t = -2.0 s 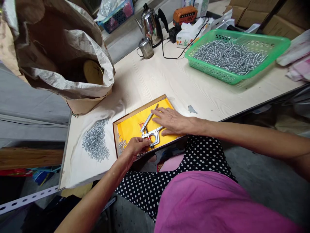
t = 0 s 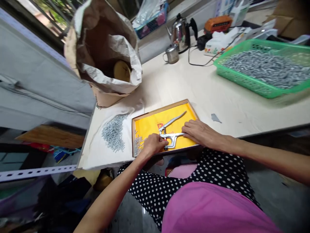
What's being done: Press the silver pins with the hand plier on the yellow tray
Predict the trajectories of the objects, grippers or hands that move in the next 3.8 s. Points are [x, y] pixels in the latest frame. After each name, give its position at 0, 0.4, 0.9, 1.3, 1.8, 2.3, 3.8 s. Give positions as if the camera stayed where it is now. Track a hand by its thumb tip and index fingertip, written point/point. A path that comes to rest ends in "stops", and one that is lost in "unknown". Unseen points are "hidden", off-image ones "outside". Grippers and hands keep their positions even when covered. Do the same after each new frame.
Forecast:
small silver pin: hidden hidden hidden hidden [148, 137] [164, 142] [164, 140]
left hand: [167, 143]/[162, 148] [163, 144]/[161, 149] [122, 131]/[123, 131] [120, 131]/[120, 133] [147, 137]/[146, 141] [167, 140]/[162, 145] [167, 140]/[162, 146]
right hand: [183, 134]/[185, 135] [181, 135]/[185, 137] [181, 136]/[185, 137] [181, 135]/[185, 137] [180, 135]/[181, 134] [179, 130]/[179, 132] [177, 131]/[177, 121]

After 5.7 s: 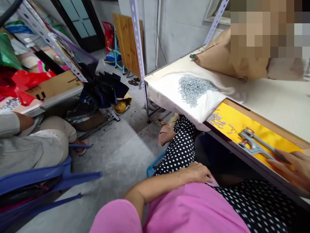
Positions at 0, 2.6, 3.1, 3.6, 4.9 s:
silver hand plier: hidden [254, 144] [258, 137] stops
left hand: [215, 182]/[213, 181] [217, 183]/[218, 188] [211, 185]/[213, 183] [208, 180]/[211, 179] unknown

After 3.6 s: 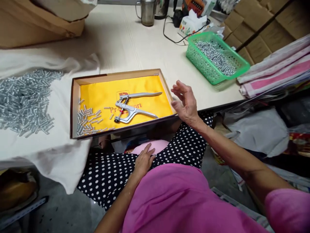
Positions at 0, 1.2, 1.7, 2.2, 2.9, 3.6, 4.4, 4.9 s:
silver hand plier: [132, 107] [132, 107] [132, 107] [132, 107] [129, 107] [138, 103] stops
right hand: [174, 104]/[177, 78] [181, 88]/[174, 90] [180, 87]/[173, 90] [177, 91]/[171, 91] [147, 110]/[148, 105] [151, 102]/[152, 106] stops

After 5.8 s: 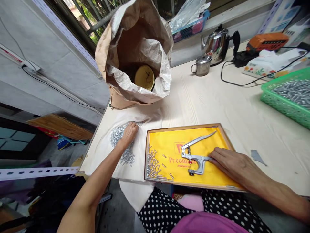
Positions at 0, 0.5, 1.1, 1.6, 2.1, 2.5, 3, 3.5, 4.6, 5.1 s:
silver hand plier: [196, 155] [198, 150] [197, 148] [196, 148] [195, 150] [195, 151] [197, 154] [196, 154] [198, 156] [192, 156]
small silver pin: hidden [177, 153] [189, 158] [190, 159] [191, 161] [190, 164] [190, 166] [189, 164] hidden [187, 168]
left hand: [137, 128]/[138, 131] [180, 154]/[176, 154] [195, 158]/[186, 162] [199, 159]/[188, 162] [199, 162]/[189, 164] [199, 167]/[188, 167] [199, 168]/[188, 169] [190, 165]/[187, 172] [194, 151]/[190, 143] [186, 167]/[182, 173]
right hand: [212, 161]/[211, 161] [213, 155]/[214, 159] [214, 155]/[211, 158] [213, 156]/[211, 158] [204, 137]/[199, 139] [202, 136]/[201, 137] [210, 164]/[204, 138] [210, 164]/[209, 145] [208, 162]/[202, 146] [205, 161]/[205, 163]

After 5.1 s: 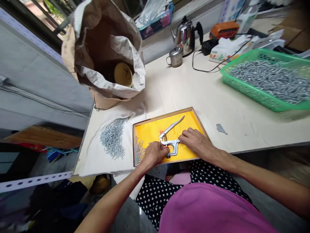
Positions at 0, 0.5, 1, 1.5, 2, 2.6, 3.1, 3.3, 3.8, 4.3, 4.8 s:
small silver pin: hidden hidden hidden hidden hidden [157, 144] [165, 146] stops
left hand: [167, 149]/[163, 155] [145, 150]/[144, 148] [125, 122]/[125, 123] [127, 121]/[126, 121] [124, 123]/[124, 123] [161, 146]/[158, 143] [171, 145]/[166, 147] [171, 144]/[166, 148] [170, 145]/[166, 149] stops
right hand: [181, 141]/[182, 142] [182, 140]/[182, 142] [182, 140]/[182, 142] [180, 139]/[181, 141] [180, 139]/[181, 140] [170, 139]/[169, 138] [185, 141]/[183, 141] [188, 140]/[185, 141] [188, 139]/[184, 141] [180, 127]/[177, 128] [175, 121]/[173, 122]

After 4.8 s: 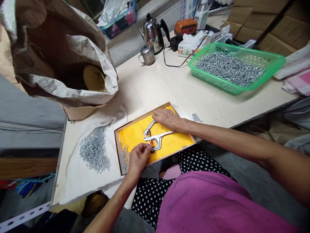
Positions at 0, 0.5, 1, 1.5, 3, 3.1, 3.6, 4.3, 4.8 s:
left hand: [153, 146]/[152, 149] [155, 143]/[151, 150] [158, 144]/[153, 151] [157, 145]/[152, 152] [163, 139]/[161, 132] [163, 141]/[160, 131] [164, 151]/[161, 145] [134, 156]/[135, 156] [104, 134]/[107, 133]
right hand: [156, 120]/[156, 121] [164, 125]/[162, 121] [170, 134]/[170, 135] [168, 139]/[158, 121] [168, 137]/[166, 131] [167, 138]/[165, 129] [157, 124]/[156, 122] [164, 140]/[168, 142] [162, 141]/[165, 141]

